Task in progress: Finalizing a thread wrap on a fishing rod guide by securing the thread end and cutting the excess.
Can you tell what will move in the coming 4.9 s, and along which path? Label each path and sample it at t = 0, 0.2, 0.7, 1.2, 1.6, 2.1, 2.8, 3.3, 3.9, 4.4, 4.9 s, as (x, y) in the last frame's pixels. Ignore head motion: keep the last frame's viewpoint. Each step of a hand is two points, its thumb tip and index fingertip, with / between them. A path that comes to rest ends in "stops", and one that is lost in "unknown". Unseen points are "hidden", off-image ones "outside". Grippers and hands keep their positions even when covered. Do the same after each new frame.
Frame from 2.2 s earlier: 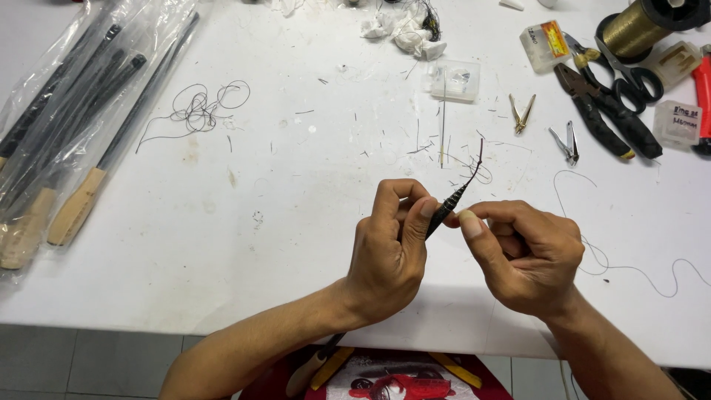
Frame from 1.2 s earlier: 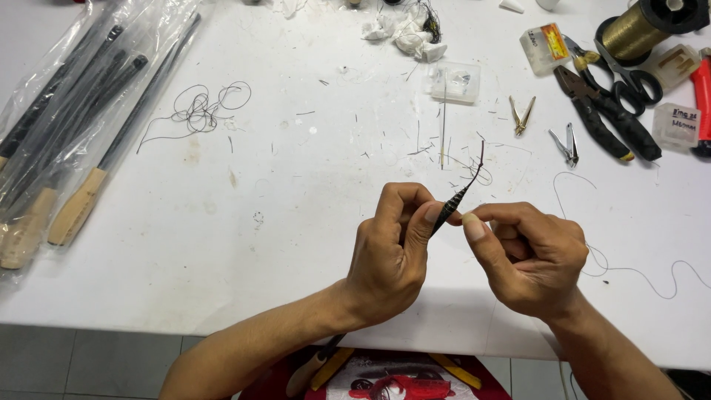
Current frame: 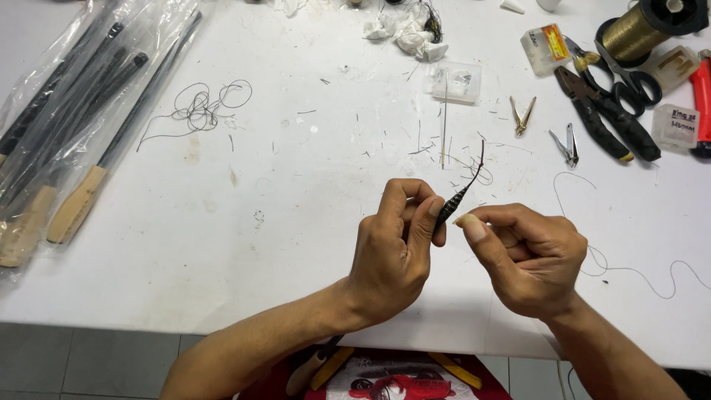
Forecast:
black fishing rod with wooden handle: (441, 218) (440, 218) (441, 220) (421, 230) (416, 221) (409, 191) (403, 157) (404, 157) (405, 166) (408, 173) (413, 166)
fine gold wrapping thread: (454, 220) (453, 219) (453, 206) (453, 181) (447, 177) (449, 179) (447, 180) (444, 182) (448, 186) stops
left hand: (436, 205)/(433, 208) (435, 205)/(431, 208) (439, 197)/(446, 200) (446, 217)/(453, 181) (441, 206)/(443, 178) (423, 188)/(426, 161) (400, 167)/(408, 149) (395, 166)/(409, 154) (397, 168)/(415, 164) (417, 180)/(407, 182) (414, 171)/(418, 169)
right hand: (470, 224)/(467, 224) (467, 224)/(462, 223) (463, 211)/(455, 207) (459, 188)/(450, 187) (452, 184)/(444, 185) (470, 187)/(461, 190) (484, 188)/(480, 194) (480, 186)/(477, 193) (481, 191)/(477, 200) (481, 197)/(478, 205) (483, 201)/(478, 210)

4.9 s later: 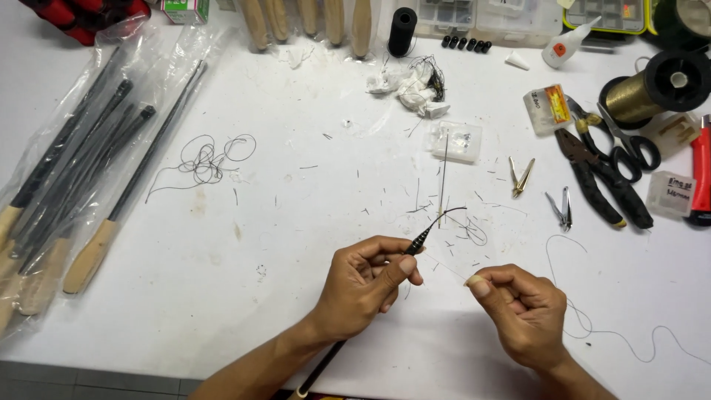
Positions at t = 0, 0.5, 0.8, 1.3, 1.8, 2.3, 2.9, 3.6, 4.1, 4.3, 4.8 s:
black fishing rod with wooden handle: (410, 252) (402, 255) (411, 264) (418, 277) (414, 280) (416, 278) (412, 285) (422, 287) (421, 287) (421, 287) (414, 296)
fine gold wrapping thread: (446, 267) (437, 263) (444, 272) (445, 285) (441, 291) (443, 289) (442, 288) (446, 295) stops
left hand: (411, 262)/(415, 252) (407, 264)/(410, 262) (405, 269)/(425, 276) (416, 287)/(427, 280) (409, 285)/(429, 303) (411, 283)/(432, 298) (421, 297)/(424, 286) (417, 294)/(436, 303) (419, 293)/(435, 301) (422, 297)/(435, 304) (432, 302)/(421, 301)
right hand: (476, 283)/(472, 288) (470, 278)/(464, 281) (471, 285)/(466, 289) (468, 295)/(464, 299) (465, 300)/(460, 304) stops

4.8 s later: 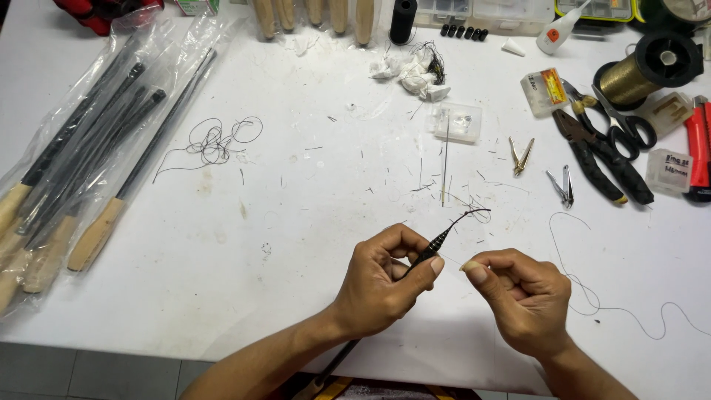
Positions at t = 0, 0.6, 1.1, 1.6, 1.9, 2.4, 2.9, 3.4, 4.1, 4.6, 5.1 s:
black fishing rod with wooden handle: (422, 258) (431, 250) (433, 249) (434, 248) (427, 256) (428, 246) (429, 244) (428, 247) (428, 248) (429, 246) (420, 259)
left hand: (440, 261)/(429, 263) (427, 253)/(446, 267) (431, 253)/(446, 267) (431, 251)/(445, 269) (440, 264)/(439, 259) (427, 253)/(444, 257) (425, 246)/(440, 262) (428, 252)/(444, 262) (430, 255)/(437, 258) (424, 247)/(439, 262) (440, 265)/(429, 260)

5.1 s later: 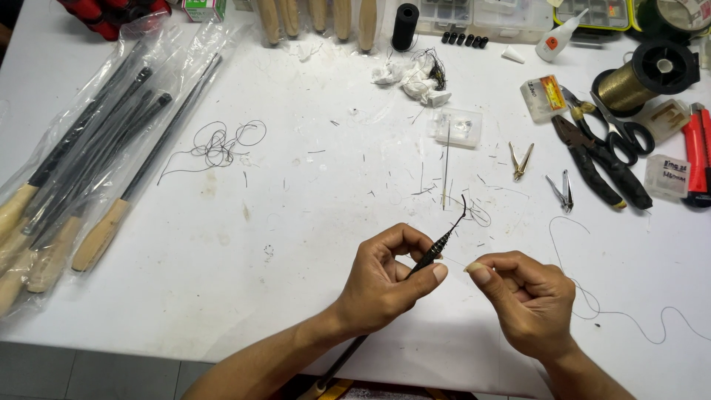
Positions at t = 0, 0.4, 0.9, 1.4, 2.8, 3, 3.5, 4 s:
black fishing rod with wooden handle: (422, 262) (435, 259) (423, 262) (415, 245) (402, 232) (403, 233) (404, 238) (402, 258)
long thin metal needle: (447, 164) (447, 164) (447, 164) (447, 164) (492, 148) (493, 149) (499, 151) (476, 301)
fine gold wrapping thread: (453, 262) (458, 266) (454, 263) (443, 252) hidden hidden hidden hidden
left hand: (441, 268)/(430, 263) (444, 268)/(441, 275) (450, 265)/(449, 263) (437, 248)/(437, 244) (420, 238)/(421, 238) (420, 239)/(421, 239) (422, 243)/(423, 244) (430, 259)/(426, 267)
right hand: (476, 269)/(474, 274) (476, 271)/(472, 274) (470, 269)/(465, 274) (458, 257)/(448, 263) (508, 156)/(507, 156) (512, 155)/(511, 158) (516, 155)/(516, 157) (510, 300)/(517, 306)

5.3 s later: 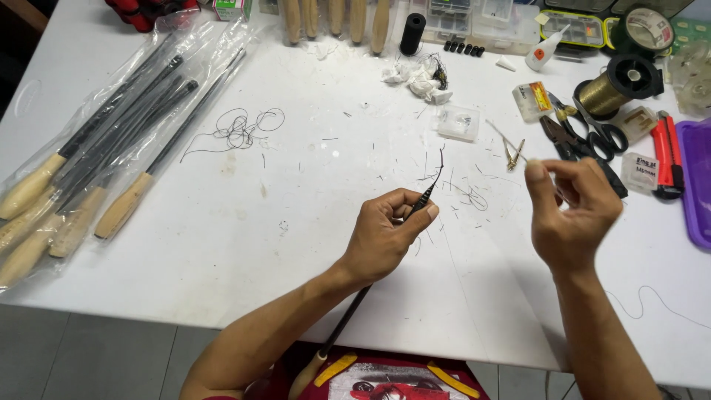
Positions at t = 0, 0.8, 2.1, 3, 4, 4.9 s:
black fishing rod with wooden handle: (412, 212) (413, 205) (419, 206) (419, 210) (420, 212) (424, 231)
long thin metal needle: (513, 147) (452, 154) (458, 156) stops
left hand: (435, 209)/(432, 218) (429, 207)/(429, 208) (437, 208)/(430, 219) (438, 211)/(431, 222) (440, 214)/(434, 224) (449, 225)/(444, 235)
right hand: (536, 164)/(535, 172) (459, 149)/(470, 168) (550, 166)/(547, 170) (563, 151)/(544, 182) (539, 164)/(540, 177) (467, 216)/(500, 175)

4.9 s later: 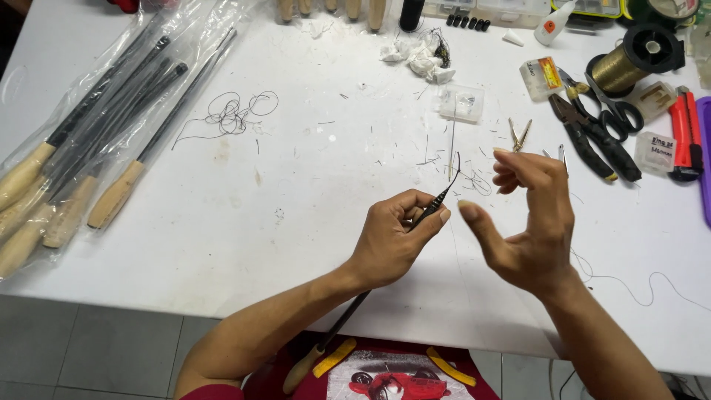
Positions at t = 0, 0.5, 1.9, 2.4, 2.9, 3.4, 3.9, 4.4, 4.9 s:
gold nail clipper: (519, 137) (519, 137) hidden (523, 125) (480, 200) (462, 214) stops
left hand: (446, 212)/(441, 222) (448, 212)/(442, 224) (445, 210)/(438, 222) (445, 210)/(439, 222) (446, 208)/(442, 218) (443, 209)/(441, 206) (435, 213)/(437, 197) stops
right hand: (465, 201)/(500, 157) (446, 203)/(478, 148) (511, 128)/(515, 124) (526, 129)/(530, 139) (477, 215)/(507, 173) (457, 229)/(480, 201) (456, 226)/(480, 201) (451, 227)/(473, 204) (450, 224)/(467, 208)

